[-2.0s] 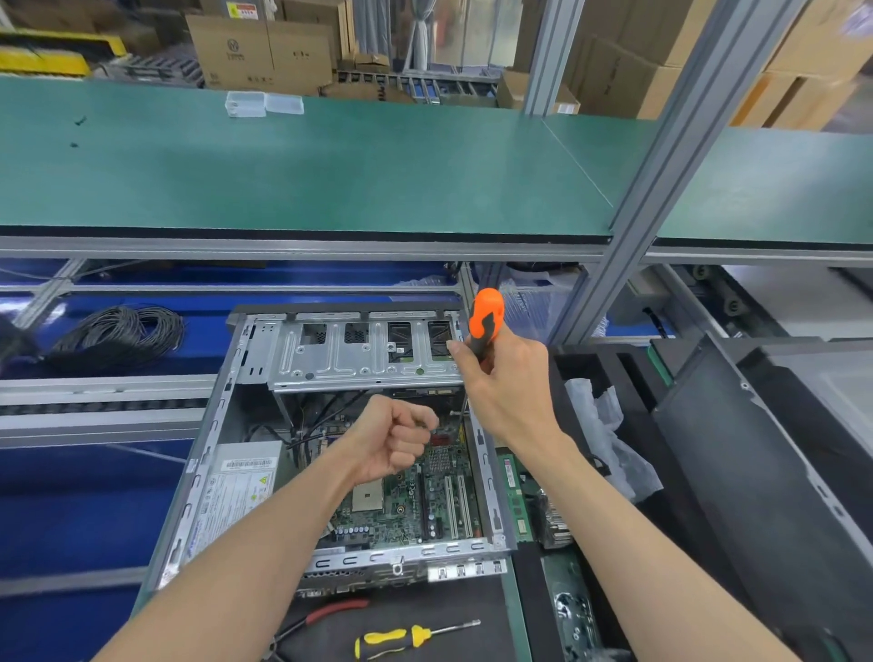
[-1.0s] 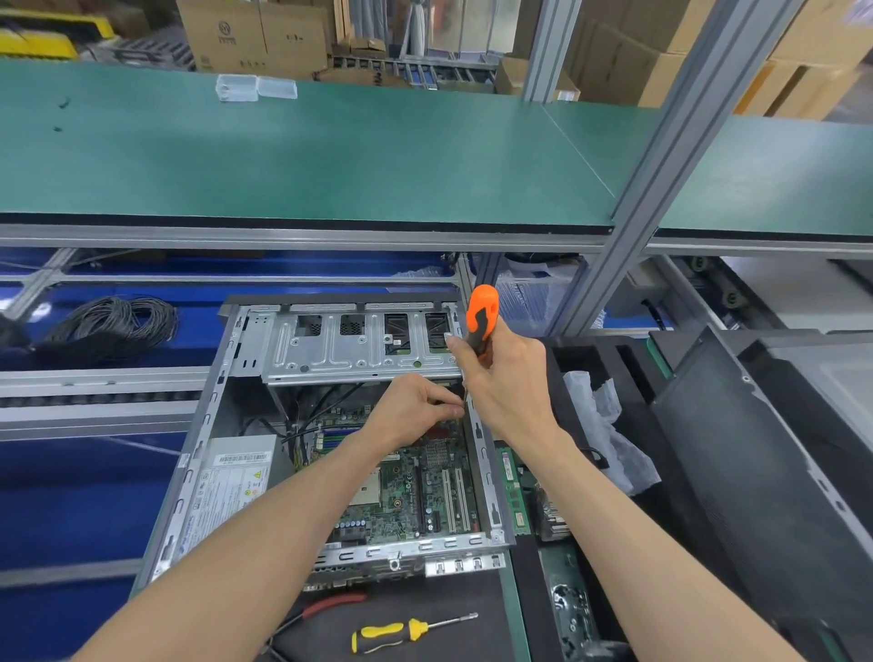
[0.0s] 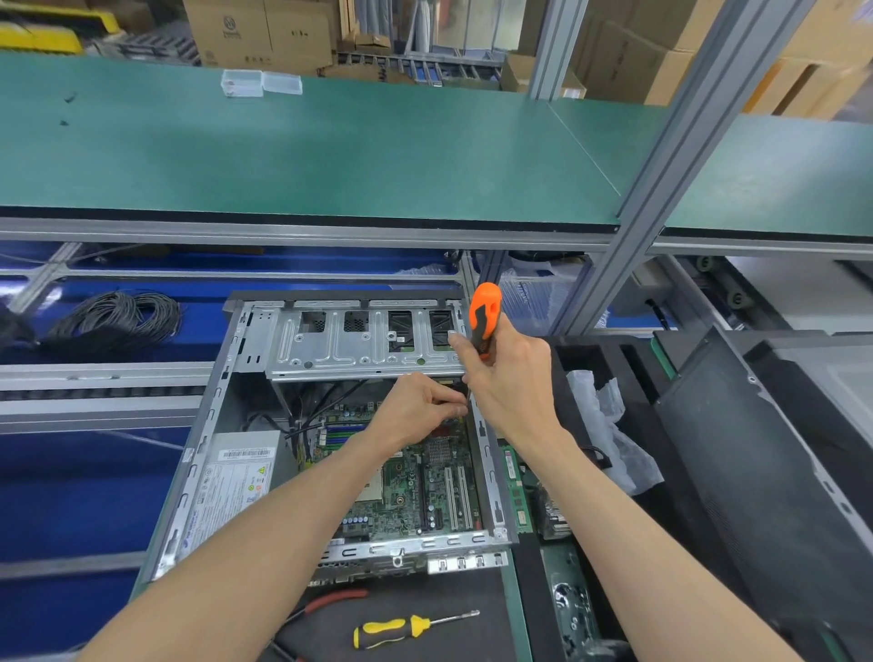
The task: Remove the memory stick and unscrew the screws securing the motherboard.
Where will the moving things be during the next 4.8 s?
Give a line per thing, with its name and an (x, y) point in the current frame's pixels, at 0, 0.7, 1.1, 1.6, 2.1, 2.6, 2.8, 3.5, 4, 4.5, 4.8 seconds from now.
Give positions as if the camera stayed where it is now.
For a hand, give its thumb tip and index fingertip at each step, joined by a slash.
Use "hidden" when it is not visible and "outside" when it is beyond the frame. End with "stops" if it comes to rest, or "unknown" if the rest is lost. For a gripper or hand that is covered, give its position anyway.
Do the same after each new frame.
orange and black screwdriver: (482, 334) (485, 327) (468, 324) (458, 328) (473, 330) (471, 337) (480, 345) (465, 339) (479, 337) (460, 336) (471, 347)
left hand: (464, 405)/(467, 401) (461, 405)/(474, 400) (461, 404)/(466, 405) (461, 410)/(466, 414) (468, 408)/(469, 408) (465, 412)/(469, 413) (467, 410)/(466, 413) stops
right hand: (455, 330)/(481, 345) (448, 303)/(477, 283) (462, 315)/(457, 312) (461, 328)/(445, 328) (481, 329)/(470, 325) (483, 343)/(464, 353) (446, 313)/(477, 309) (474, 345)/(456, 339) (486, 337)/(471, 339) (472, 343)/(453, 343) (445, 311)/(468, 313)

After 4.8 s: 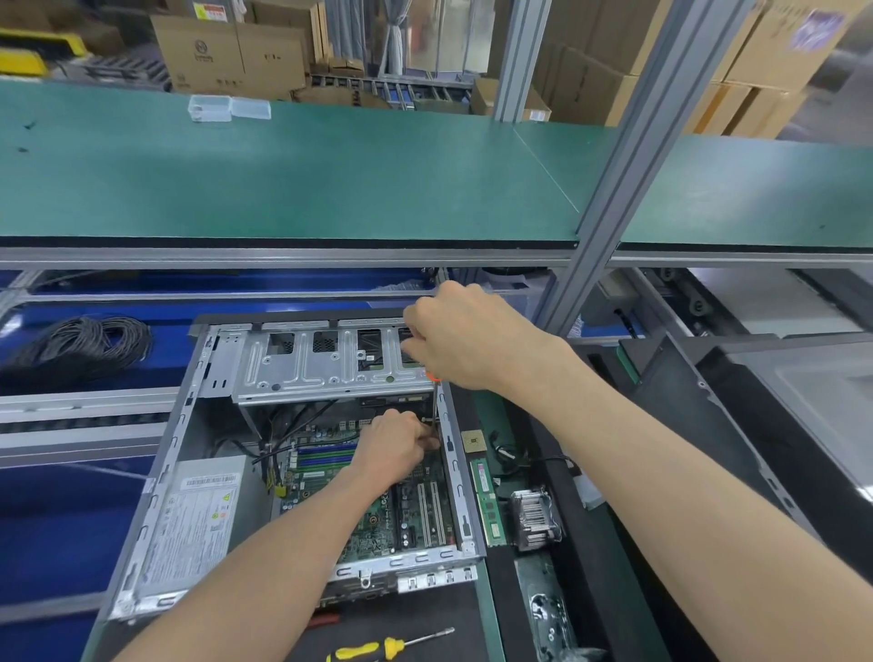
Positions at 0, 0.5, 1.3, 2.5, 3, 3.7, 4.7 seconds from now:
orange and black screwdriver: (431, 364) (426, 351) (433, 364) (431, 354) (425, 352) (440, 363) (437, 334)
left hand: (436, 435)/(433, 430) (433, 438)/(428, 432) (422, 462)/(420, 445) (427, 461)/(431, 452) (434, 457)/(429, 445) (432, 457)/(432, 440) (431, 451)/(419, 446)
right hand: (404, 331)/(427, 332) (411, 339)/(414, 336) (405, 329)/(438, 332) (433, 364)/(408, 350) (431, 363)/(405, 350) (414, 327)/(440, 324) (433, 330)/(425, 305)

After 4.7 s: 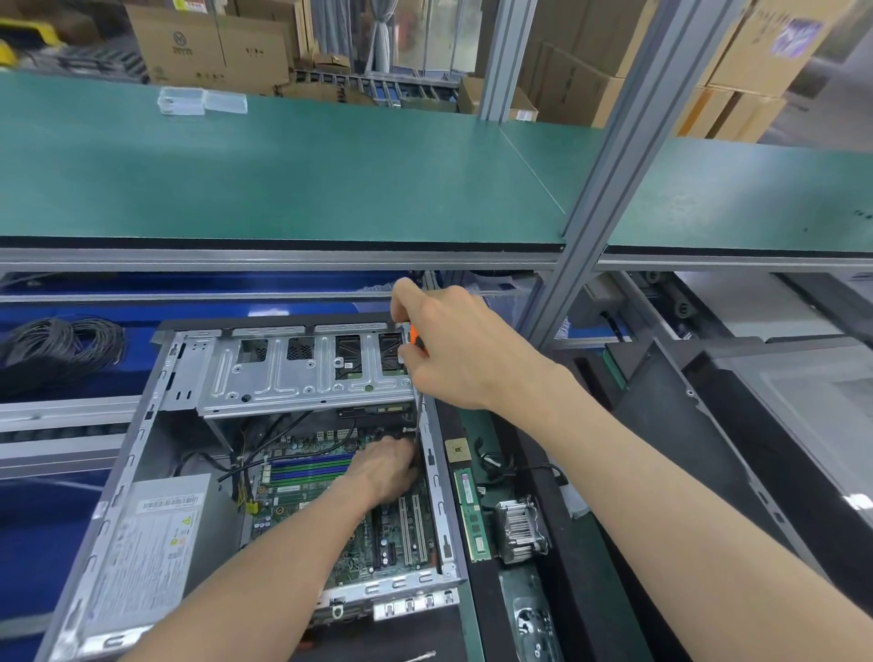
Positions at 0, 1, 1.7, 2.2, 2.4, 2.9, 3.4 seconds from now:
orange and black screwdriver: (415, 345) (406, 339) (408, 332) (393, 312) (404, 301) (398, 330) (388, 326)
left hand: (413, 462)/(401, 458) (297, 418)/(277, 432) (325, 454)/(333, 469) (326, 469)/(344, 467) (316, 463)/(323, 456) (281, 388)/(335, 387) (377, 433)/(382, 437)
right hand: (410, 341)/(402, 314) (393, 327)/(395, 310) (396, 315)/(398, 298) (379, 290)/(385, 273) (391, 283)/(397, 267) (381, 311)/(389, 298) (371, 311)/(384, 292)

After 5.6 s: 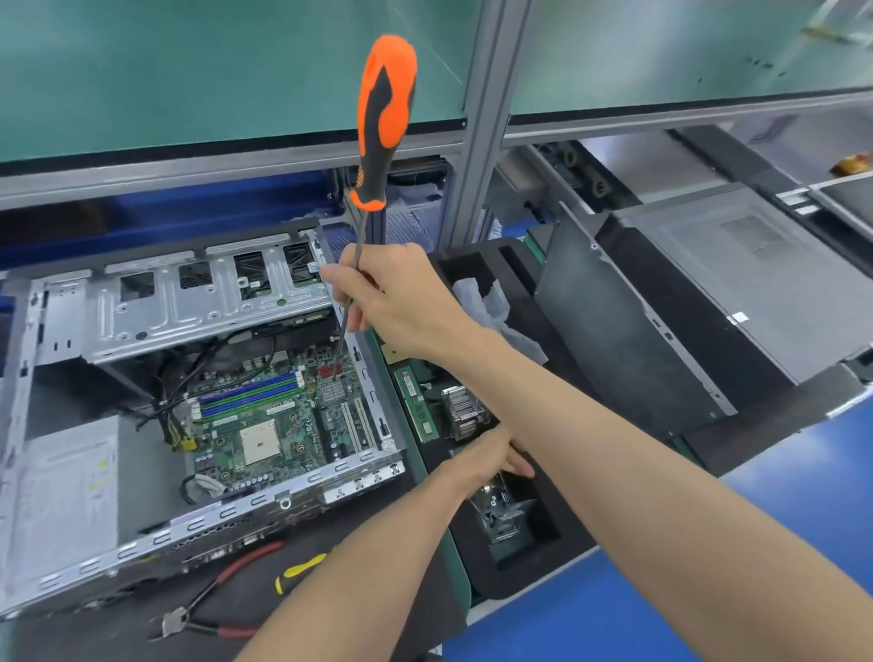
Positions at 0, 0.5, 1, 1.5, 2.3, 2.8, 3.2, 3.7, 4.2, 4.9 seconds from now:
orange and black screwdriver: (375, 164) (341, 146) (266, 229) (222, 235) (216, 266) (205, 283) (202, 298) (219, 298) (239, 315) (274, 363)
open desktop computer case: (198, 403) (198, 403) (198, 403) (198, 403) (206, 400) (215, 422) (216, 442) stops
right hand: (335, 260)/(357, 297) (299, 251)/(322, 291) (245, 314)/(268, 346) (166, 261)/(187, 248) (169, 274)/(216, 283) (160, 296)/(207, 305) (153, 313)/(204, 321) (169, 314)/(222, 320) (192, 338)/(243, 327) (223, 382)/(273, 377)

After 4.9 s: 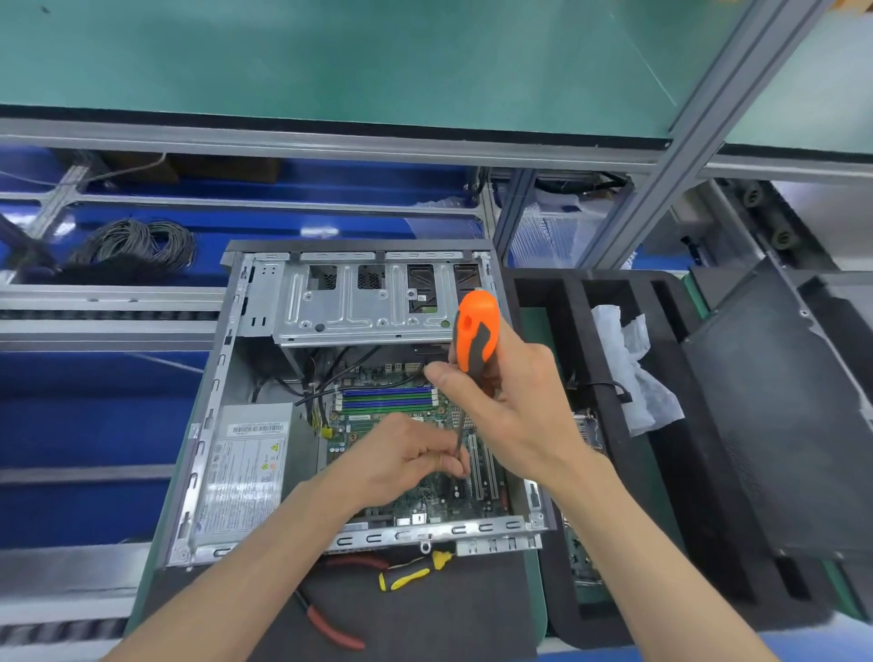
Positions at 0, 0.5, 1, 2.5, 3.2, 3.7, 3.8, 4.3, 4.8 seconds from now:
orange and black screwdriver: (473, 351) (476, 344) (486, 342) (472, 366) (458, 379) (453, 374) (450, 375) (446, 382) (432, 386)
left hand: (461, 458)/(467, 466) (470, 458)/(474, 467) (474, 455)/(478, 466) (466, 479)/(478, 465) (465, 481)/(452, 492) (463, 480)/(454, 486) (463, 480)/(454, 482) (461, 487)/(445, 486) (454, 492)/(452, 489)
right hand: (430, 355)/(465, 362) (436, 352)/(467, 359) (445, 345)/(475, 356) (417, 352)/(452, 332) (434, 367)/(442, 369) (432, 365)/(422, 366) (438, 374)/(412, 377) (442, 386)/(401, 395) (430, 397)/(384, 383)

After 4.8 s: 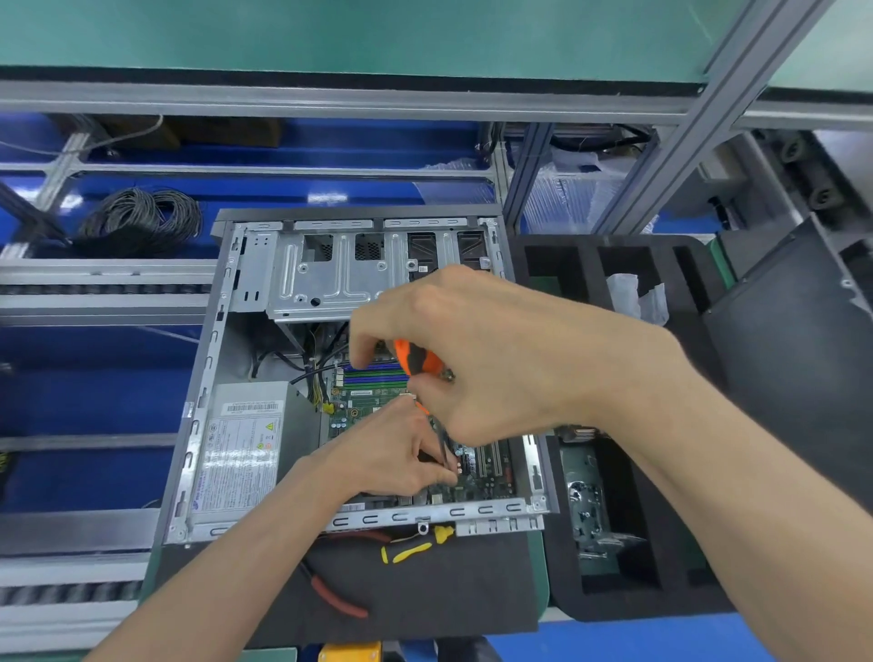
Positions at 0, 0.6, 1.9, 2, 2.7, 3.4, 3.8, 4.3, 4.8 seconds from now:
orange and black screwdriver: (423, 371) (445, 391) (449, 393) (453, 377) (452, 370) (452, 369) (456, 374) (452, 365) (466, 329)
right hand: (420, 384)/(371, 368) (369, 339)/(419, 336) (411, 381)/(429, 369) (395, 373)/(424, 361) (417, 356)/(430, 355) (449, 401)/(424, 383) (472, 395)/(426, 379) (463, 384)/(430, 370) (432, 356)/(446, 328)

